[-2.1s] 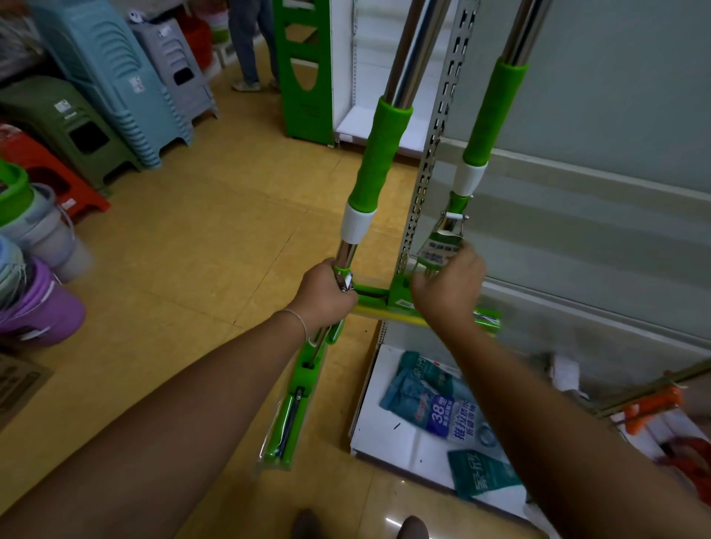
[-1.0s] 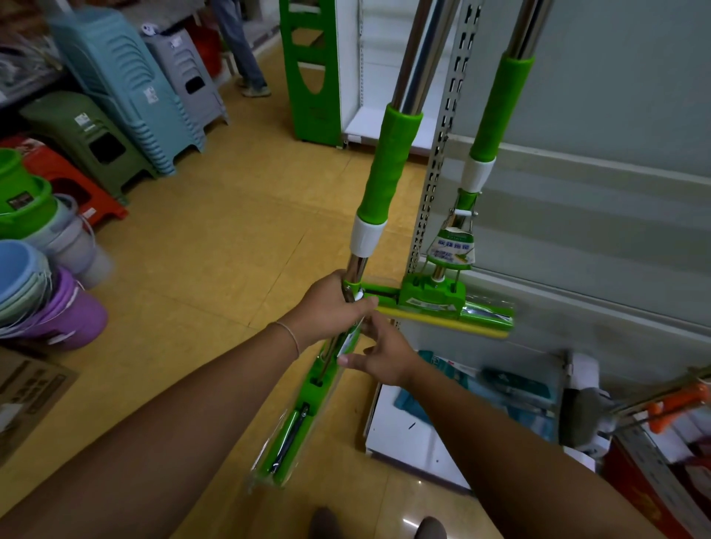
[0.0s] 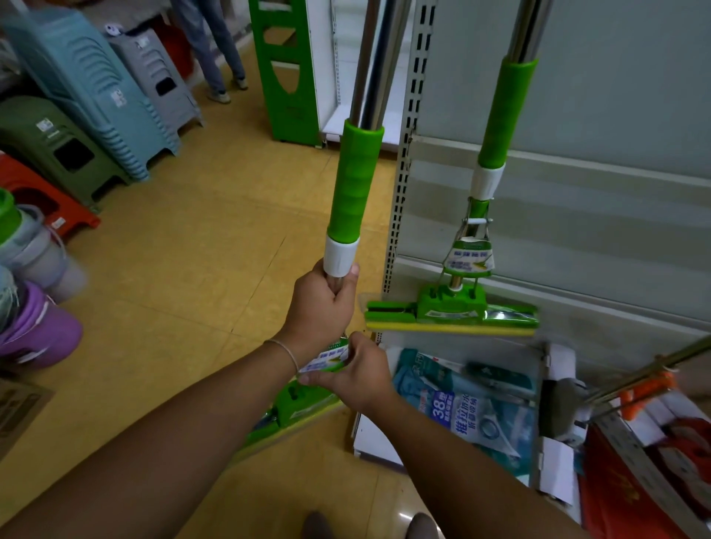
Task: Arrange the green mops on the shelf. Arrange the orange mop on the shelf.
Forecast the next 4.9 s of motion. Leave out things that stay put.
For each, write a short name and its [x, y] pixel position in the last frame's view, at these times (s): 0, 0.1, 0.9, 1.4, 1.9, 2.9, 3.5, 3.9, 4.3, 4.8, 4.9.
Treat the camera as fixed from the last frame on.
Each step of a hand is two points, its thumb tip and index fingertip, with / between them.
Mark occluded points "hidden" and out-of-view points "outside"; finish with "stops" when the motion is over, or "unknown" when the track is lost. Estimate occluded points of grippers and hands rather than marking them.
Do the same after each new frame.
green sponge mop: [340, 257] [347, 256] [411, 233] [436, 204] [457, 202] [442, 179] [437, 199] stops
green sponge mop: [485, 182] [485, 182] [396, 163] [449, 169] stops
left hand: [353, 266]/[343, 292] [360, 268]/[349, 295] [429, 231]/[380, 183] [453, 199]/[441, 185] [469, 195]/[462, 176] [462, 163]/[446, 157] [470, 197]/[426, 193] [455, 218]/[425, 244] [573, 193]/[540, 223] outside outside
right hand: [298, 377]/[341, 361] [302, 374]/[342, 359] [368, 319]/[403, 328] [392, 309]/[427, 316] [413, 303]/[444, 311] [410, 283]/[428, 294] [428, 281]/[442, 280] [454, 283]/[465, 279] [551, 276]/[559, 268] outside outside

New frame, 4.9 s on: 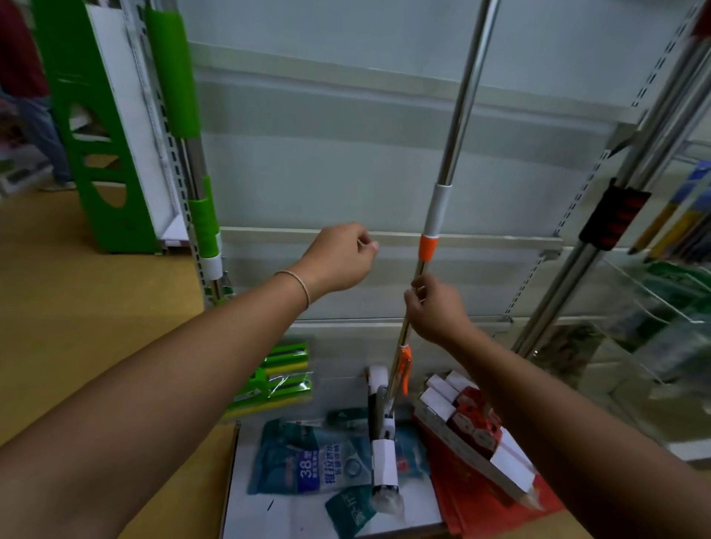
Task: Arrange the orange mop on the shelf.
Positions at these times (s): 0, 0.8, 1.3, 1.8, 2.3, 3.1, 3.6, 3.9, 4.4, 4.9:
orange and white mop: [428, 248] [427, 248] [416, 256] [415, 255] [412, 248] [408, 238] [408, 236] [419, 235] stops
left hand: [374, 241]/[369, 247] [439, 252]/[425, 256] [431, 256]/[425, 263] [431, 259]/[428, 268] [425, 255]/[418, 262] [416, 250]/[411, 260] [415, 255]/[403, 272] [410, 263]/[404, 280] [451, 255]/[445, 266] [538, 266]/[528, 267]
right hand: [408, 290]/[413, 285] [426, 319]/[426, 303] [407, 350]/[400, 333] [398, 359]/[397, 343] [388, 342]/[397, 336] [380, 321]/[394, 319] [396, 311]/[405, 306] [410, 292]/[415, 288] [457, 278]/[459, 270] [549, 290]/[550, 279]

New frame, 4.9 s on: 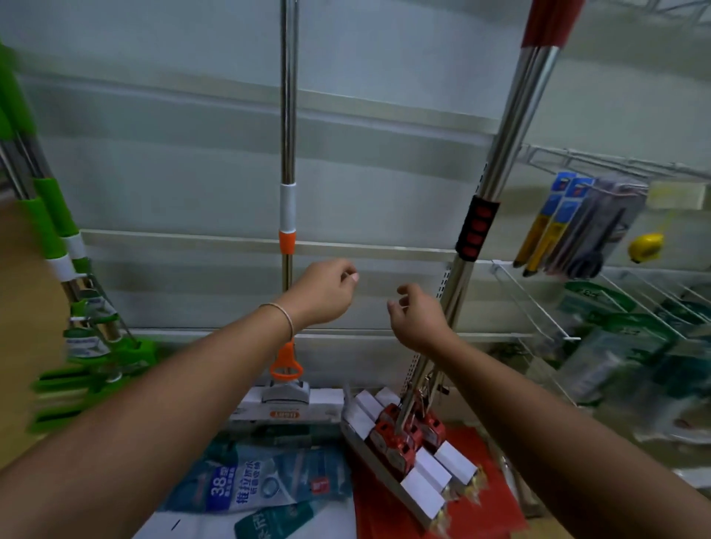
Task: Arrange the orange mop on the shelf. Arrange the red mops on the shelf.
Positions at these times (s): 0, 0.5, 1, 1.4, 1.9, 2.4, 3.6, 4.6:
red mop with black grip: [453, 295] [453, 295] [453, 295] [453, 295] [453, 287] [436, 296] [450, 301] [451, 293]
red mop with black grip: [453, 283] [453, 283] [453, 283] [453, 283] [450, 279] [429, 292] [433, 307] [414, 309]
red mop with black grip: [454, 278] [454, 278] [456, 271] [452, 270] [436, 280] [414, 296] [411, 311] [390, 313]
left hand: [355, 273]/[355, 274] [463, 259]/[451, 258] [488, 253]/[466, 239] [482, 254]/[475, 244] [466, 277]/[458, 274] [444, 334]/[441, 327] [456, 359]/[452, 361] [433, 364]/[433, 361]
right hand: [389, 299]/[400, 289] [467, 286]/[466, 278] [489, 279]/[481, 271] [486, 280]/[481, 268] [470, 294]/[462, 276] [442, 354]/[434, 343] [454, 383]/[448, 379] [430, 371]/[441, 371]

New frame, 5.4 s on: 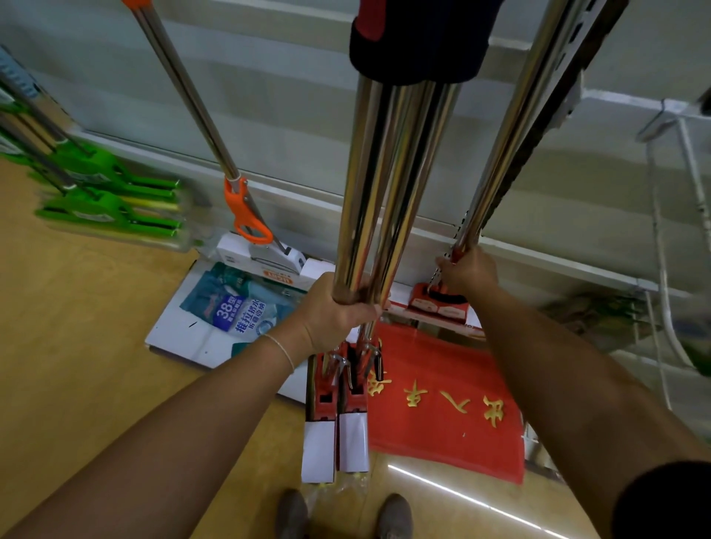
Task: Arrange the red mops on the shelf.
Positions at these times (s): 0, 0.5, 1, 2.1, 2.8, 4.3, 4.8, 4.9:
red mop with black grip: [509, 144] [456, 316] stops
red mop with black grip: [408, 189] [410, 198] [425, 200] [482, 191] [475, 161] [462, 347] stops
red mop with black grip: [364, 189] [368, 198] [380, 204] [336, 204] [335, 198] [355, 206] [378, 206] [387, 205]
left hand: [387, 305]/[395, 297] [393, 310]/[401, 298] [406, 318]/[413, 307] [339, 312]/[329, 321] [333, 308]/[317, 319] [351, 333]/[342, 345] [382, 338]/[376, 343] [392, 334]/[381, 330]
right hand: [438, 256]/[458, 260] [395, 354]/[380, 315] [389, 357]/[380, 328] [410, 341]/[420, 337] [406, 289]/[416, 290] [326, 393]/[323, 368] [342, 392]/[352, 371] [348, 389]/[359, 370]

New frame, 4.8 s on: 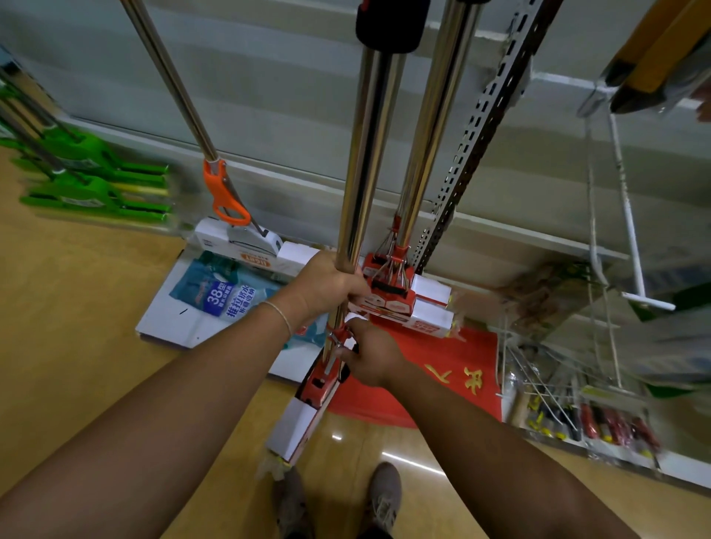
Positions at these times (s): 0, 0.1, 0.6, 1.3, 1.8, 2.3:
red mop with black grip: [361, 178] [369, 177] [428, 166] [438, 147] [437, 136] [435, 142]
left hand: [368, 291]/[363, 294] [377, 287]/[367, 285] [418, 249]/[412, 246] [430, 207]/[409, 206] [435, 197]/[412, 197] [435, 209]/[416, 210]
right hand: [334, 350]/[341, 333] [339, 347]/[348, 331] [366, 317]/[388, 316] [373, 297]/[381, 295] [380, 280]/[392, 289] [395, 290]/[402, 276]

